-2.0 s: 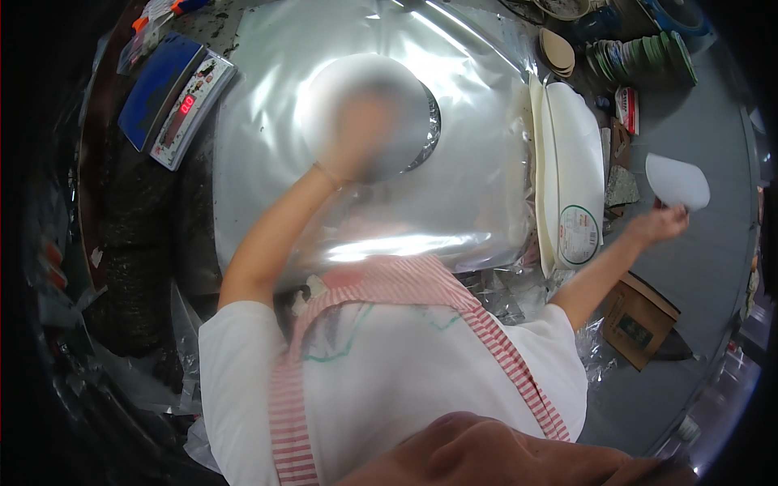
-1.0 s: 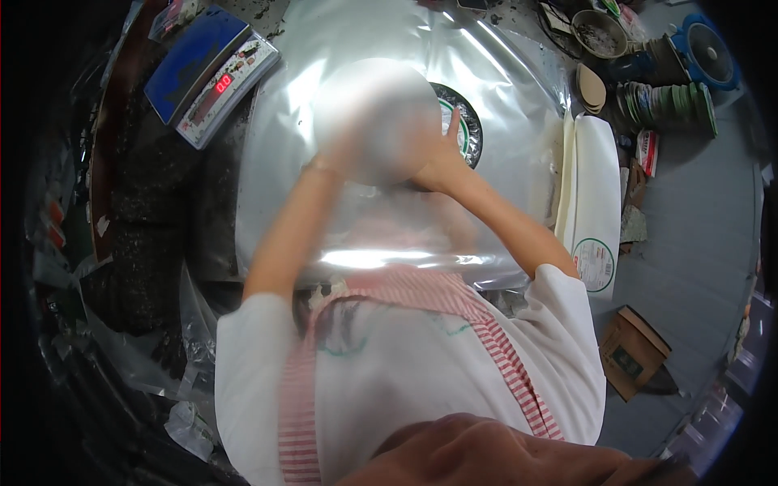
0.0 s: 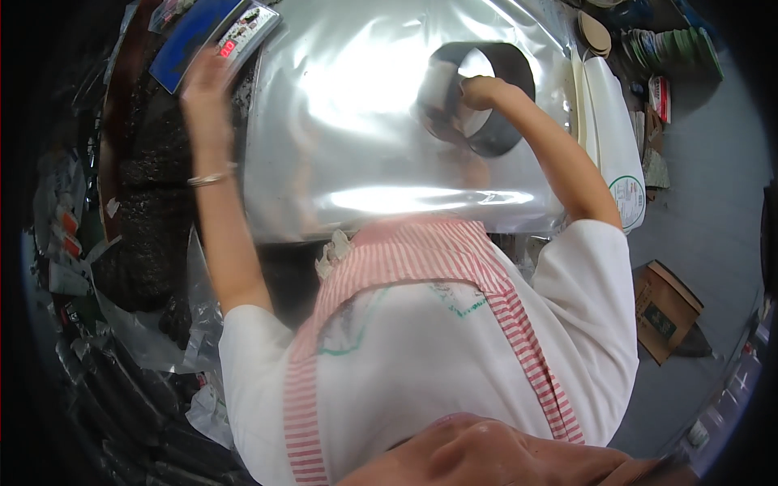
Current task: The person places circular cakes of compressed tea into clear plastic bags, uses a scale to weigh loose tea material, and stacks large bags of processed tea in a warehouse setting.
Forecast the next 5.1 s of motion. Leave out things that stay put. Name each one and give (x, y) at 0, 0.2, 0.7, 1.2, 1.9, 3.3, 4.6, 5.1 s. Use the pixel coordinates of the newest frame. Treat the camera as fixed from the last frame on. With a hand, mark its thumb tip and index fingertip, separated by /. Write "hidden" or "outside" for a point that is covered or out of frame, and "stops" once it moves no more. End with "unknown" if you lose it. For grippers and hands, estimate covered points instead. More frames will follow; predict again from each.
metal ring mold: (477, 97) (450, 79) (455, 80) (438, 178) (416, 67) stops
clear plastic wrapping sheet: (401, 128) (401, 128) (418, 145) (431, 107) (408, 76) (346, 94) stops
brown cardboard disc: (593, 33) (593, 33) (593, 33) (593, 33) (602, 36) (414, 48) stops
stack of dark round cakes: hidden hidden hidden hidden hidden (154, 169) (131, 188) (131, 155)
left hand: (225, 74)/(228, 63) (417, 192)/(418, 182) (427, 217)/(428, 208) (384, 87)/(395, 91) (398, 146)/(404, 127) (126, 248)/(102, 243) (150, 208)/(135, 199) (146, 211)/(134, 207)
right hand: (454, 98)/(462, 94) (462, 113)/(466, 112) (464, 128)/(470, 121) (473, 229)/(488, 220) (567, 17)/(574, 10) (206, 133)/(165, 123) (155, 186)/(143, 172) (161, 154)/(146, 139)

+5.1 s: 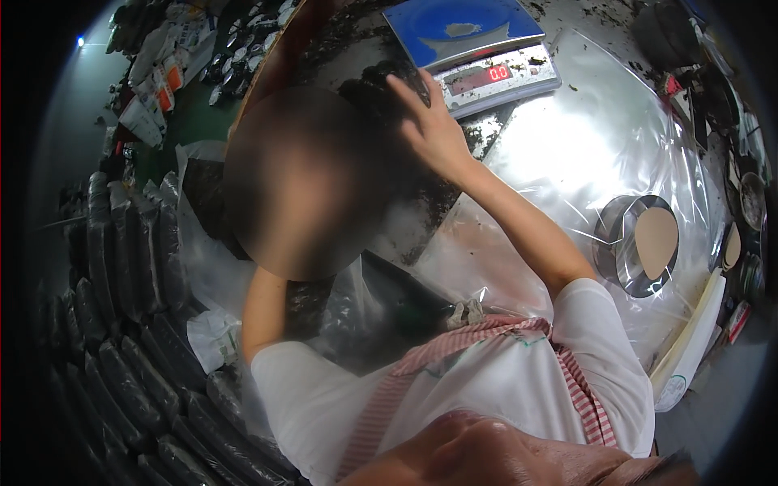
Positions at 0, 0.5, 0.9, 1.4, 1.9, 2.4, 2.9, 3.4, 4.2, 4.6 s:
stack of dark round cakes: (371, 100) (364, 102) (358, 104) (351, 107) outside (456, 9) stops
stack of dark round cakes: hidden hidden hidden hidden (329, 220) (304, 208) (319, 175) (317, 173) (360, 204) (411, 232)
left hand: (341, 170)/(329, 155) (331, 168)/(331, 144) (324, 164)/(315, 150) (324, 168)/(345, 146) (319, 163)/(329, 147) (236, 224)/(222, 217) (294, 243)/(274, 212) (347, 219)/(331, 174) (327, 255)/(278, 212) (335, 235)/(364, 200)
right hand: (397, 124)/(391, 93) (371, 150)/(354, 122) (362, 160)/(346, 132) (371, 150)/(357, 118) (463, 45)/(411, 35) (332, 210)/(323, 145) (352, 167)/(369, 111) (398, 173)/(394, 164) (442, 180)/(421, 133) (507, 245)/(504, 153)

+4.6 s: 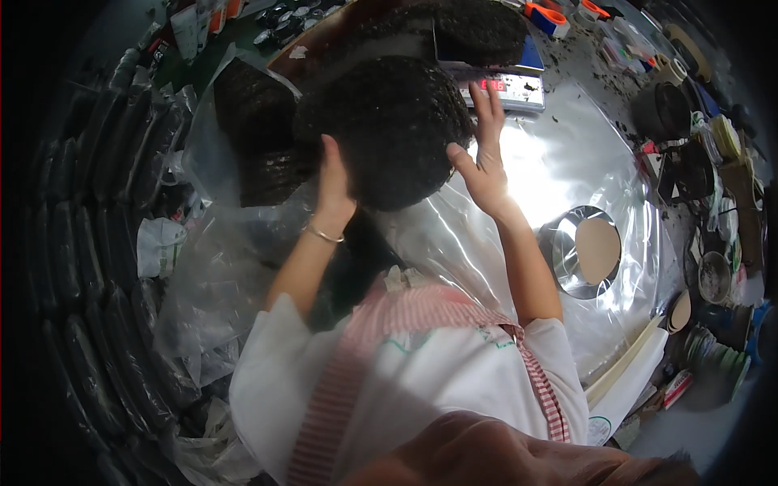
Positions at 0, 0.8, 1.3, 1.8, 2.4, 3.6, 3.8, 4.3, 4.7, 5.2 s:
stack of dark round cakes: (387, 131) (376, 160) (379, 153) (375, 85) (379, 44) (383, 33) (383, 33) hidden hidden hidden
stack of dark round cakes: (270, 170) (270, 170) (270, 170) (270, 170) (270, 170) (332, 93) (306, 82) (351, 32) stops
left hand: (326, 136)/(356, 131) (357, 156)/(398, 148) (374, 149)/(413, 144) (345, 90)/(378, 89) (344, 55)/(325, 61) (301, 87)/(319, 102) (290, 83)/(308, 96) (318, 32)/(324, 47) (294, 108)/(285, 79) (251, 113)/(240, 77)
right hand: (452, 147)/(466, 90) (470, 180)/(468, 148) (480, 173)/(477, 139) (473, 143)/(499, 102) (451, 162)/(449, 148) (394, 107)/(395, 96) (409, 100)/(410, 90) (408, 126)/(406, 121) (395, 142)/(394, 133) (381, 140)/(377, 129)

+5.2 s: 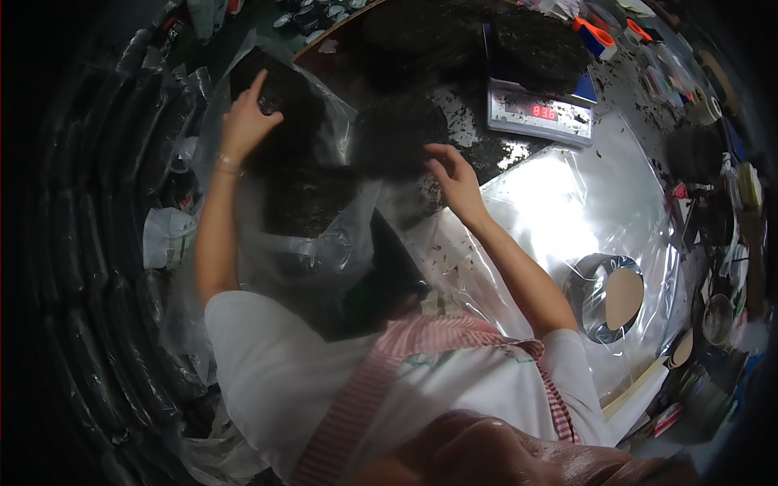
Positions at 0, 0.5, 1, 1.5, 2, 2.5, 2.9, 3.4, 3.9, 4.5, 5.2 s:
stack of dark round cakes: (286, 122) (343, 143) (384, 159) (378, 168) (378, 151) (378, 161) (377, 155) (384, 156) (384, 154) (375, 151) (419, 89)
left hand: (276, 114)/(265, 70) (314, 146)/(288, 90) (345, 146)/(339, 110) (345, 157)/(337, 122) (351, 164)/(333, 132) (338, 166)/(336, 136) (349, 169)/(331, 132) (337, 169)/(319, 127) (352, 183)/(329, 140) (358, 195)/(332, 139) (399, 124)/(394, 58)
right hand: (428, 164)/(424, 150) (352, 197)/(362, 130) (441, 132)/(443, 106) (411, 150)/(407, 124) (373, 184)/(374, 155) (405, 160)/(410, 126) (383, 179)/(383, 150) (420, 150)/(416, 119) (401, 166)/(400, 137) (369, 199)/(375, 163) (446, 103)/(481, 65)

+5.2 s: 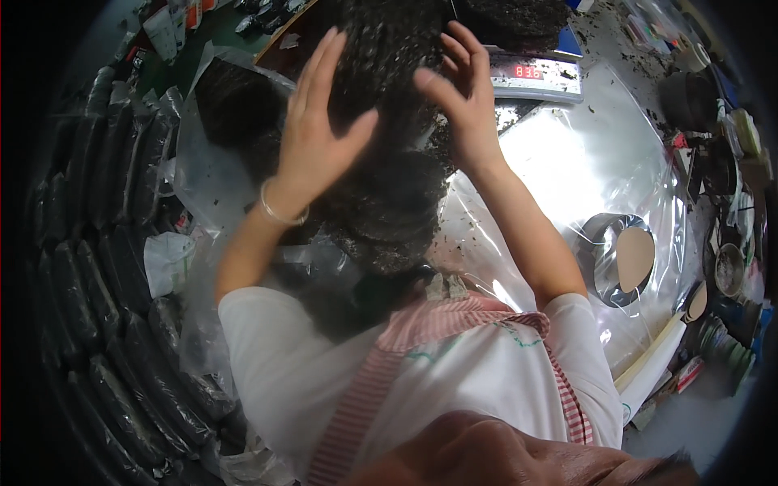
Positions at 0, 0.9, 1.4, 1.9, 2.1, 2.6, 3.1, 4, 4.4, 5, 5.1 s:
stack of dark round cakes: (383, 209) (377, 177) (361, 69) (382, 66) (382, 66) (382, 66) (382, 66) (382, 66) (382, 66) hidden hidden
stack of dark round cakes: hidden (273, 178) (273, 178) (300, 207) (315, 212) (278, 188) (320, 213) (345, 208) (350, 202) (341, 203) (342, 201)
large clear plastic bag: (243, 207) (243, 207) (243, 207) (272, 270) (271, 267) (245, 242) stops
left hand: (372, 109)/(352, 39) (283, 202)/(282, 170) (314, 271)/(320, 211) (305, 250)/(316, 191) (306, 238)/(312, 182) (234, 176)/(227, 152) (309, 228)/(264, 193) (338, 231)/(326, 196) (334, 226)/(317, 195) (320, 226)/(304, 200) (299, 227)/(280, 203)
right hand: (419, 78)/(453, 30) (431, 183)/(417, 136) (394, 59)/(425, 17) (338, 266)/(339, 242) (363, 287)/(367, 267) (315, 259)/(309, 182) (351, 241)/(334, 191) (358, 241)/(368, 170) (360, 233)/(380, 160) (362, 233)/(377, 162) (381, 215)/(407, 144)

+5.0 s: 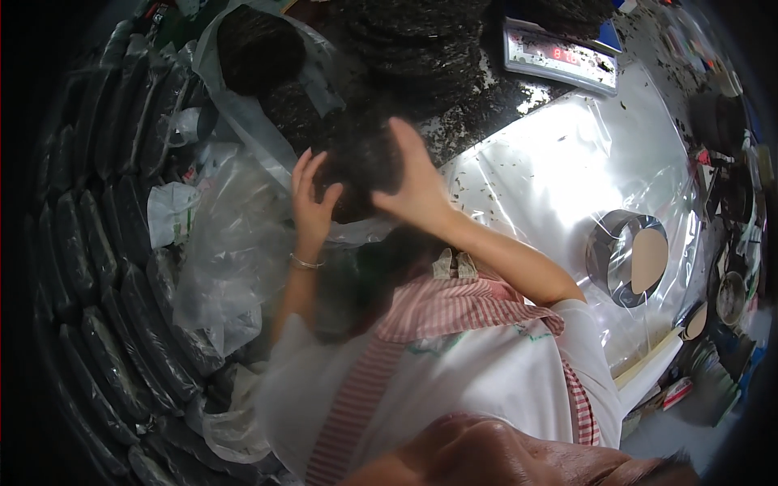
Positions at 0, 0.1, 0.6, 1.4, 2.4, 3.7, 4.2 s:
stack of dark round cakes: (359, 158) (361, 156) (372, 146) (288, 140) (327, 140) (476, 191) (482, 201)
left hand: (334, 181)/(320, 152) (312, 180)/(294, 154) (316, 184)/(306, 159) (215, 164)/(200, 133) (273, 61)/(252, 36) (445, 211)/(450, 165) (459, 208)/(456, 168)
right hand: (378, 191)/(402, 118) (400, 174)/(436, 104) (401, 167)/(445, 96) (350, 119)/(375, 90) (426, 160)/(426, 138) (546, 209)/(559, 173) (529, 215)/(539, 186)

